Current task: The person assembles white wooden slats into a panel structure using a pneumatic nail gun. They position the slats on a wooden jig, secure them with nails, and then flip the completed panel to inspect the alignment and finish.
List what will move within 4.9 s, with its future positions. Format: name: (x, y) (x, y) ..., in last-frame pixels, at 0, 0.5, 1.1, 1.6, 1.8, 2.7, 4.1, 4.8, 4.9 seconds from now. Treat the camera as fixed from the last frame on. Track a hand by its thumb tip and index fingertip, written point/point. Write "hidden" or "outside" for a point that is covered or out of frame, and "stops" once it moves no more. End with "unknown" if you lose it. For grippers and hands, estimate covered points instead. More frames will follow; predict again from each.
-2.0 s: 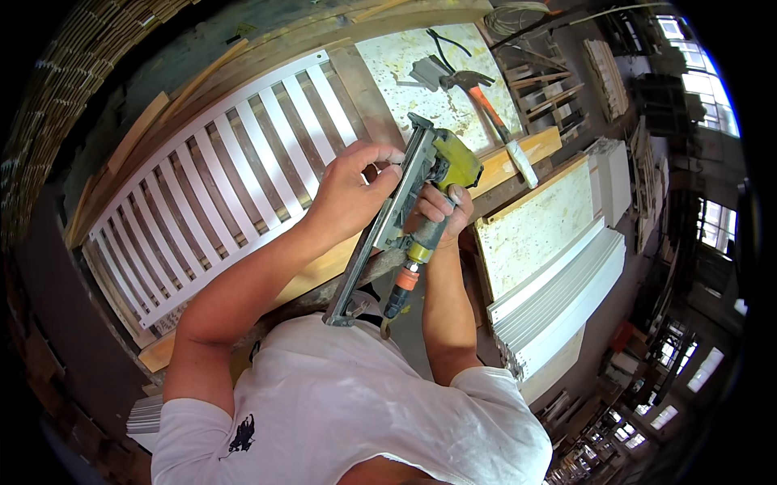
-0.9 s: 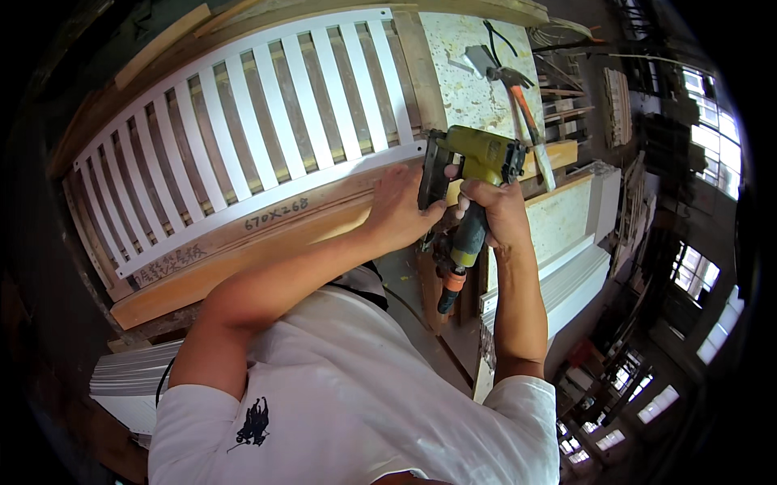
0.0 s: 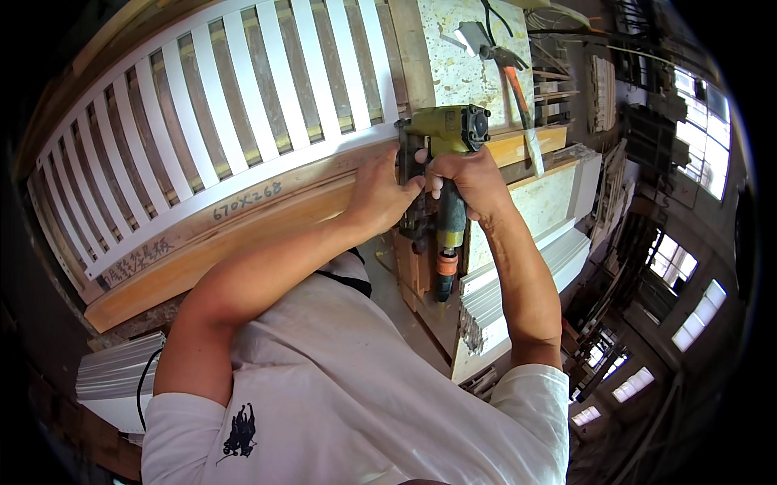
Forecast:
green pneumatic nail gun: (442, 164) (420, 164) (391, 170) (357, 178) (354, 179) (288, 199) (211, 232) (174, 244) (165, 246)
left hand: (425, 179)/(405, 149) (399, 190)/(382, 158) (373, 197)/(351, 162) (350, 205)/(327, 172) (349, 207)/(324, 173) (294, 225)/(270, 194) (232, 249)/(211, 219) (206, 260)/(185, 236) (200, 264)/(180, 239)
right hand: (433, 164)/(424, 156) (409, 173)/(401, 161) (379, 180)/(371, 168) (345, 192)/(337, 178) (345, 193)/(336, 182) (279, 216)/(271, 199) (207, 249)/(201, 233) (174, 261)/(170, 250) (167, 267)/(165, 254)

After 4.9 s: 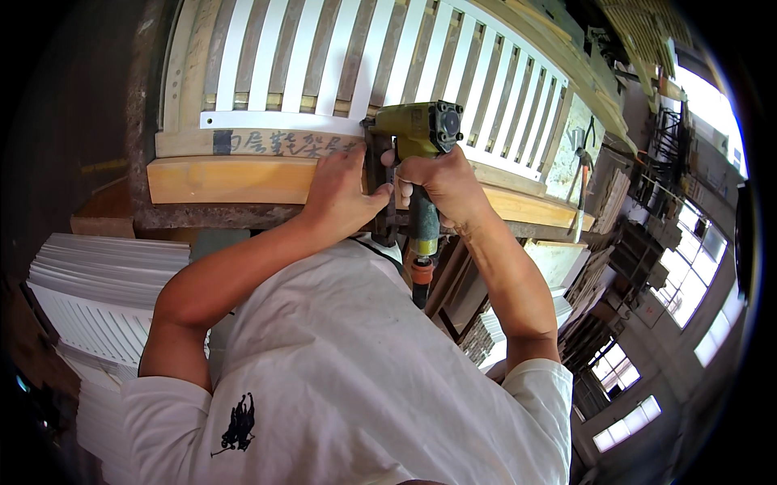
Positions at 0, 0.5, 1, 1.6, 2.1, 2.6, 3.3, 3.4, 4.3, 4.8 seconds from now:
green pneumatic nail gun: (414, 155) (390, 150) (368, 144) (330, 136) (296, 129) (273, 130) (231, 125) (230, 125) (523, 151) (555, 174)
left hand: (387, 189)/(370, 156) (376, 184)/(355, 152) (365, 181)/(343, 143) (345, 176)/(313, 131) (323, 164)/(290, 131) (317, 164)/(282, 131) (296, 152)/(250, 122) (297, 152)/(250, 121) (282, 143)/(266, 113) (398, 75)/(401, 51)
right hand: (403, 173)/(395, 160) (383, 164)/(374, 153) (365, 159)/(358, 151) (333, 152)/(328, 145) (307, 144)/(301, 138) (287, 144)/(286, 139) (253, 134)/(256, 134) (249, 135)/(254, 136) (519, 143)/(511, 130) (553, 179)/(562, 176)

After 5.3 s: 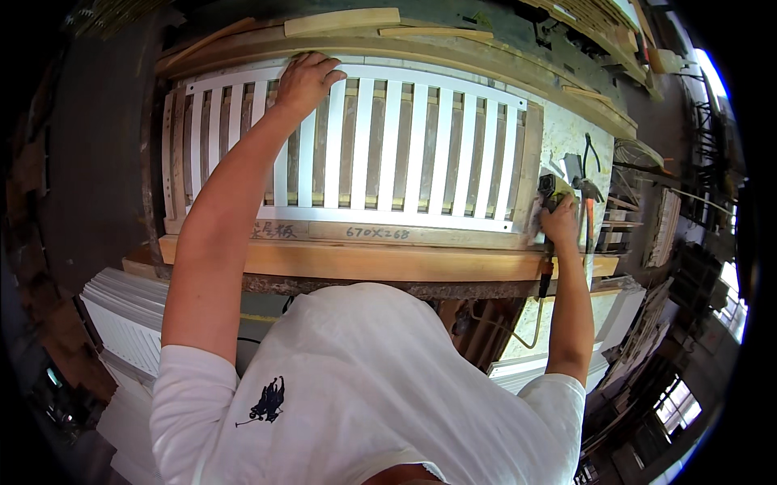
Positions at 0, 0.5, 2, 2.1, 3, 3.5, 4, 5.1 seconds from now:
white slatted panel: (358, 143) (358, 138) (210, 423) outside (64, 209) (297, 119) (315, 175) (301, 228)
black pliers: (590, 152) (590, 152) (590, 152) (590, 152) (590, 152) (590, 152) (588, 150) (384, 238)
left hand: (341, 74)/(337, 59) (333, 70)/(330, 52) (184, 250)/(217, 186) (123, 343)/(136, 232) (97, 375)/(88, 345) (139, 306)/(136, 289) (185, 311)/(171, 293) (215, 304)/(201, 269)
right hand: (547, 209)/(569, 196) (538, 151)/(562, 132) (485, 282)/(505, 263) (506, 284)/(524, 255) (292, 230)/(275, 227) (557, 178)/(557, 177) (579, 149)/(585, 154) (400, 261)/(395, 237)

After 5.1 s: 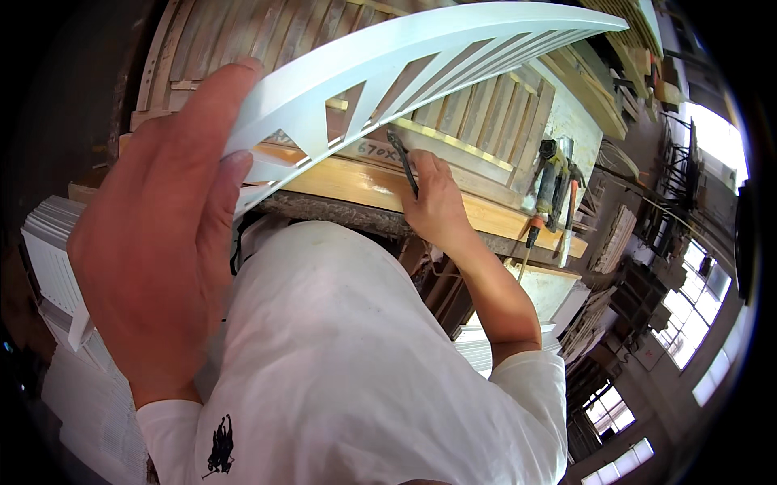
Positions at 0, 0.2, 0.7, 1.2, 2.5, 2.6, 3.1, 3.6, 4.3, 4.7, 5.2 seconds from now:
white slatted panel: (364, 97) (359, 98) (354, 99) (357, 99) (281, 92) (281, 92) (279, 94) (278, 93) (282, 87) (376, 51) (332, 66)
black pliers: (403, 160) (396, 143) (393, 139) (393, 137) (404, 129) (403, 128) (402, 117) (395, 115) (424, 138) (499, 126) (495, 133)
left hand: (231, 154)/(229, 88) (238, 162)/(243, 87) (237, 161)/(247, 85) (242, 163)/(254, 86) (181, 73)/(200, 16) (180, 74)/(197, 18) (177, 71)/(194, 15) (174, 79)/(193, 21) (175, 60)/(192, 9) (170, 58)/(175, 24) (202, 30)/outside
right hand: (411, 191)/(411, 163) (415, 183)/(408, 139) (409, 180)/(403, 136) (403, 180)/(401, 137) (428, 156)/(401, 123) (429, 154)/(402, 122) (431, 137)/(398, 113) (429, 131)/(396, 112) (430, 161)/(422, 119) (468, 134)/(479, 114) (458, 158)/(460, 122)

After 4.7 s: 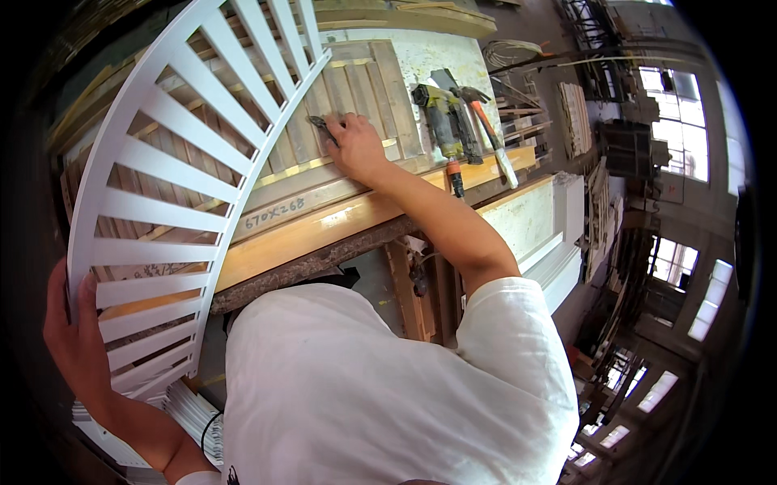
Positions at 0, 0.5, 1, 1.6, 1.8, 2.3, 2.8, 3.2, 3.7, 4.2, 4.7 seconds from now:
white slatted panel: (182, 170) (159, 211) (144, 217) (138, 206) (131, 218) (130, 215) (121, 219) (125, 204) (133, 220) (137, 225) (139, 225)
black pliers: (327, 129) (319, 148) (275, 196) (272, 191) (265, 193) (258, 188) (258, 191) (269, 191) (280, 204) (273, 210) (269, 206)
left hand: (80, 280)/(69, 257) (80, 258)/(70, 226) (102, 272)/(99, 213) (104, 260)/(95, 180) (104, 275)/(89, 191) (107, 272)/(94, 186) (104, 269)/(98, 183) (104, 265)/(103, 179) (103, 270)/(99, 183) (118, 275)/(111, 191) (123, 273)/(117, 186)
right hand: (332, 145)/(329, 121) (324, 176)/(311, 144) (309, 208)/(269, 192) (308, 201)/(263, 193) (297, 197)/(258, 191) (284, 195)/(257, 188) (287, 191)/(259, 186) (297, 192)/(265, 184) (304, 210)/(275, 191) (300, 231)/(266, 196) (300, 232)/(266, 196)

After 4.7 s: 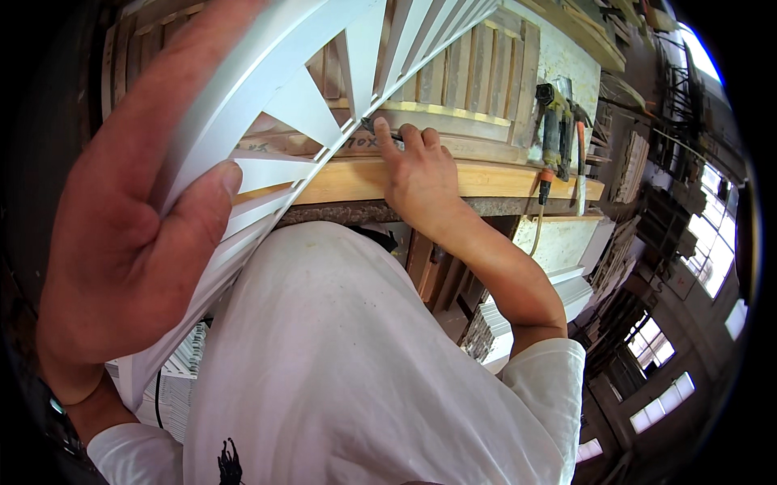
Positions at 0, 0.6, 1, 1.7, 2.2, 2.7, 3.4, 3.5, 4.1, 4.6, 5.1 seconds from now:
white slatted panel: (297, 103) (298, 100) (299, 97) (289, 96) (276, 91) (266, 88) (232, 119) (234, 121) (243, 108) (304, 56) (280, 97)
black pliers: (381, 133) (384, 144) (383, 138) (381, 143) (382, 140) (379, 141) (382, 138) (387, 136) (616, 141) (555, 69) (557, 63)
left hand: (225, 171)/(275, 24) (214, 166)/(255, 19) (212, 161)/(252, 20) (206, 163)/(238, 23) (193, 134)/(221, 10) (204, 123)/(229, 8) (147, 80)/outside (148, 75)/outside (143, 77)/outside (150, 74)/(154, 12) (167, 82)/(171, 7)
right hand: (402, 174)/(383, 122) (398, 176)/(382, 124) (397, 172)/(382, 122) (394, 167)/(379, 121) (390, 163)/(378, 121) (384, 164)/(377, 119) (379, 161)/(373, 118) (380, 161)/(374, 117) (581, 131)/(601, 119) (543, 69)/(550, 71) (471, 59)/(475, 58)

